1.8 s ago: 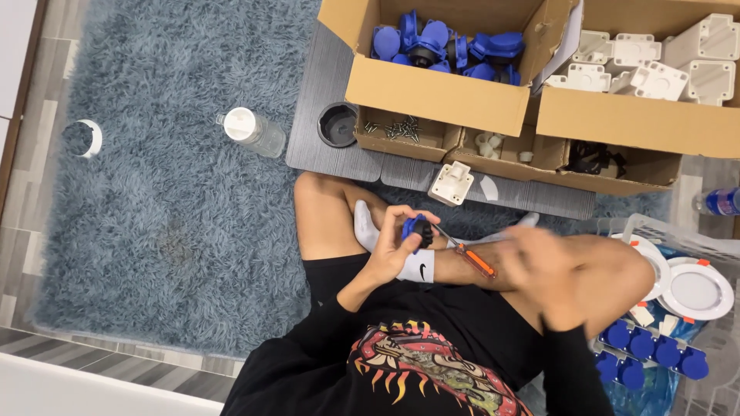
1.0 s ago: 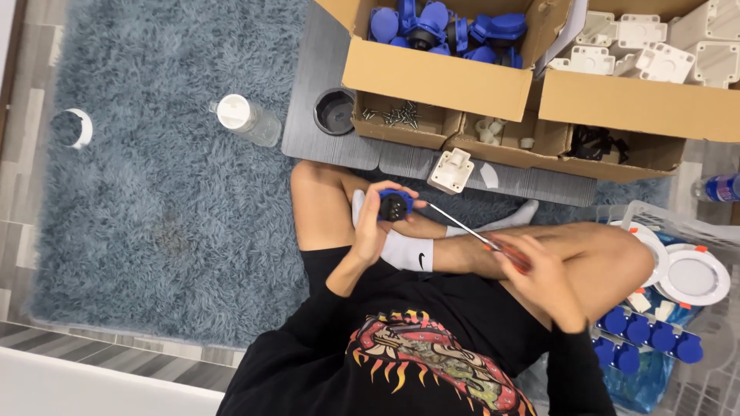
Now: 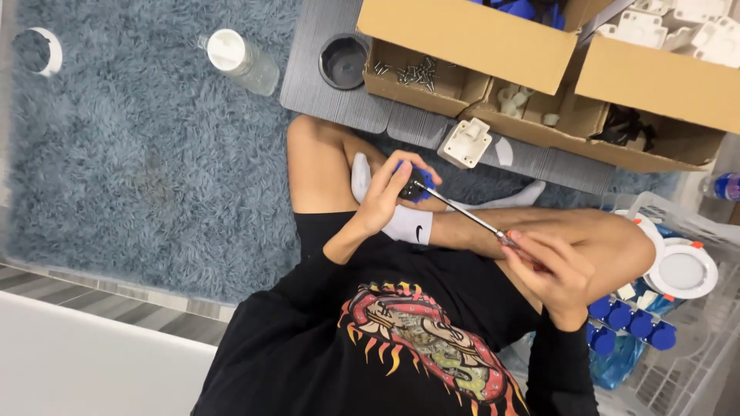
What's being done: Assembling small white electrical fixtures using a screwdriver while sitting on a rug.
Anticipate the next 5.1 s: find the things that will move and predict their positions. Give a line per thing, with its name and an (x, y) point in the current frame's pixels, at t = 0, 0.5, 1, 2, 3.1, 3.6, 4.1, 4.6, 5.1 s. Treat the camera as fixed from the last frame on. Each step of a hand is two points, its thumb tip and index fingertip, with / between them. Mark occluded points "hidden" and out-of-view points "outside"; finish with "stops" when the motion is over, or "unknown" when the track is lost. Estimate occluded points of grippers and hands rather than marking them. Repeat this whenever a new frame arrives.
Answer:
orange-handled screwdriver: (490, 230) (480, 231) (479, 234) (480, 233) (476, 230) (472, 233) (476, 231) (478, 236) (480, 237)
right hand: (505, 244)/(514, 232) (484, 251)/(494, 235) (487, 251)/(498, 235) (492, 250)/(504, 241) (485, 242)/(491, 229) (477, 248)/(486, 232) (485, 247)/(496, 233) (487, 250)/(497, 236) (491, 255)/(499, 249)

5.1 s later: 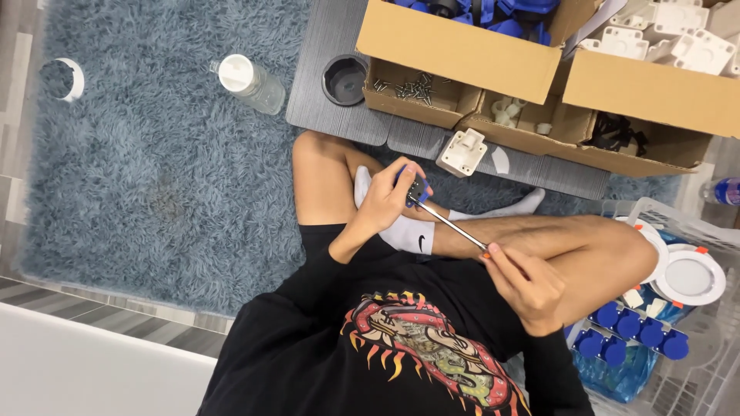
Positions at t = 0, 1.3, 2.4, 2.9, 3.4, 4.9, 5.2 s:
blue socket with flip lid and black back: (414, 188) (419, 188) (411, 187) (403, 184) (400, 185) (439, 202) (448, 214)
orange-handled screwdriver: (476, 243) (464, 235) (459, 240) (455, 249) (455, 256) (466, 237) (452, 285)
left hand: (413, 170)/(421, 180) (418, 171)/(434, 180) (406, 164)/(424, 173) (393, 160)/(412, 169) (389, 160)/(409, 170) (454, 228)/(455, 184) (450, 210)/(455, 203)
right hand: (489, 261)/(496, 254) (487, 260)/(496, 248) (475, 255)/(482, 239) (460, 258)/(465, 239) (454, 260)/(452, 240) (452, 232)/(461, 219) (457, 236)/(486, 199)

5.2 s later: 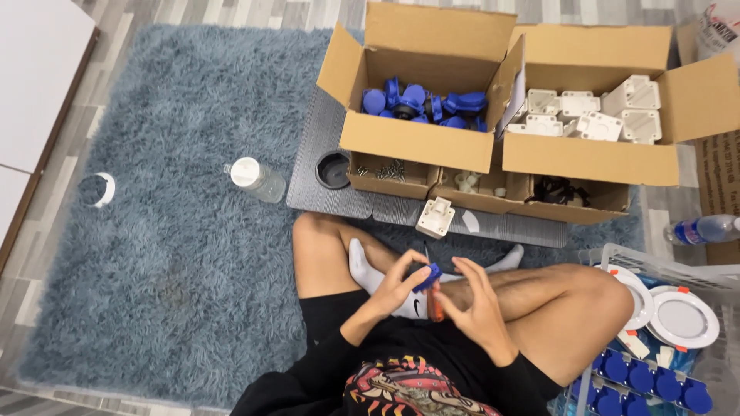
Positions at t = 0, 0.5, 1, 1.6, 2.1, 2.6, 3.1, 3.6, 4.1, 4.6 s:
left hand: (426, 272)/(430, 267) (427, 268)/(440, 270) (424, 261)/(444, 267) (425, 257)/(443, 265) (423, 253)/(443, 262) (420, 247)/(436, 264) (421, 253)/(437, 266) (416, 255)/(436, 252) (420, 258)/(436, 251) (423, 258)/(439, 255)
right hand: (438, 297)/(455, 260) (426, 297)/(440, 260) (427, 297)/(440, 261) (425, 293)/(441, 257) (422, 293)/(440, 256) (465, 264)/(455, 257) (454, 281)/(454, 261) (423, 296)/(443, 260) (423, 290)/(445, 256) (422, 289)/(444, 255)

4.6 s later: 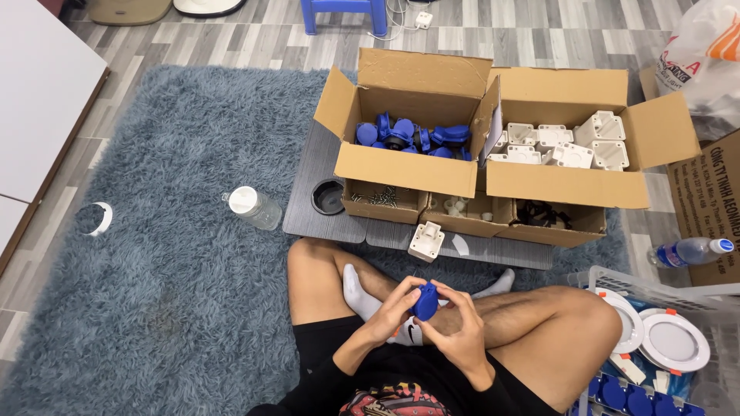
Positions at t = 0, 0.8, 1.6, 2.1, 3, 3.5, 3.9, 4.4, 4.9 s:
left hand: (416, 291)/(431, 290) (418, 294)/(431, 289) (418, 290)/(434, 291) (417, 291)/(430, 292) (418, 293)/(434, 296) (417, 293)/(433, 297) (421, 300)/(430, 292) (429, 326)/(426, 291) (418, 300)/(427, 285)
right hand: (417, 323)/(436, 288) (415, 324)/(437, 288) (437, 325)/(450, 289) (421, 328)/(443, 290) (461, 310)/(456, 290) (435, 331)/(453, 294) (424, 329)/(449, 288) (440, 313)/(440, 290) (437, 317)/(436, 297)

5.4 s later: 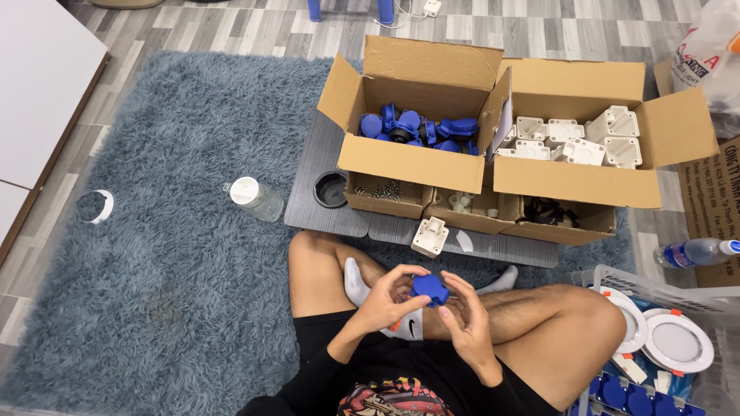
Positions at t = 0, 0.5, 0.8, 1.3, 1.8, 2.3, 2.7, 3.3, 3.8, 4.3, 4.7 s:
blue socket with flip lid and black back: (429, 290) (425, 293) (430, 295) (424, 296) (427, 307) (430, 305) (390, 140) (386, 133) stops
white plastic socket housing box: (430, 237) (430, 237) (430, 237) (430, 237) (430, 237) (430, 237) (430, 237) (430, 237) (423, 248) (430, 294) (424, 295)
left hand: (425, 304)/(425, 276) (420, 293)/(429, 277) (424, 309)/(428, 281) (424, 313)/(429, 279) (419, 296)/(435, 290) (435, 300)/(444, 282) (421, 156)/(416, 119) (417, 236)/(412, 214) (441, 264)/(423, 232) (428, 317)/(430, 277) (415, 303)/(422, 283)
right hand: (441, 311)/(445, 279) (433, 311)/(434, 290) (442, 306)/(442, 280) (431, 318)/(440, 287) (424, 325)/(435, 287) (428, 326)/(453, 283) (448, 311)/(466, 281) (439, 310)/(452, 283) (441, 308)/(447, 288) (440, 304)/(443, 281) (423, 317)/(435, 283)

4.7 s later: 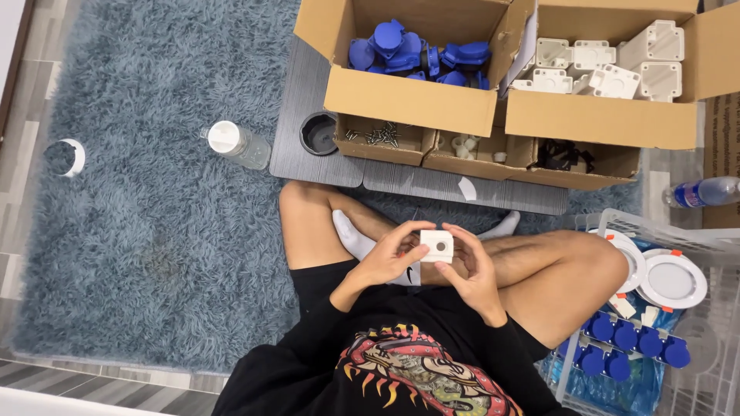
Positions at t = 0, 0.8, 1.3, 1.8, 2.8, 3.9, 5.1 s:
white plastic socket housing box: (436, 246) (435, 247) (430, 250) (434, 256) (435, 255) (395, 266) (406, 250)
left hand: (425, 250)/(433, 227) (428, 253)/(431, 223) (422, 243)/(431, 228) (434, 273)/(436, 237) (430, 272)/(434, 236) (391, 280)/(392, 248) (406, 263)/(404, 233)
right hand: (433, 264)/(447, 229) (435, 269)/(451, 226) (434, 268)/(443, 237) (453, 252)/(447, 227) (443, 261)/(448, 227) (405, 270)/(414, 243) (416, 254)/(415, 230)

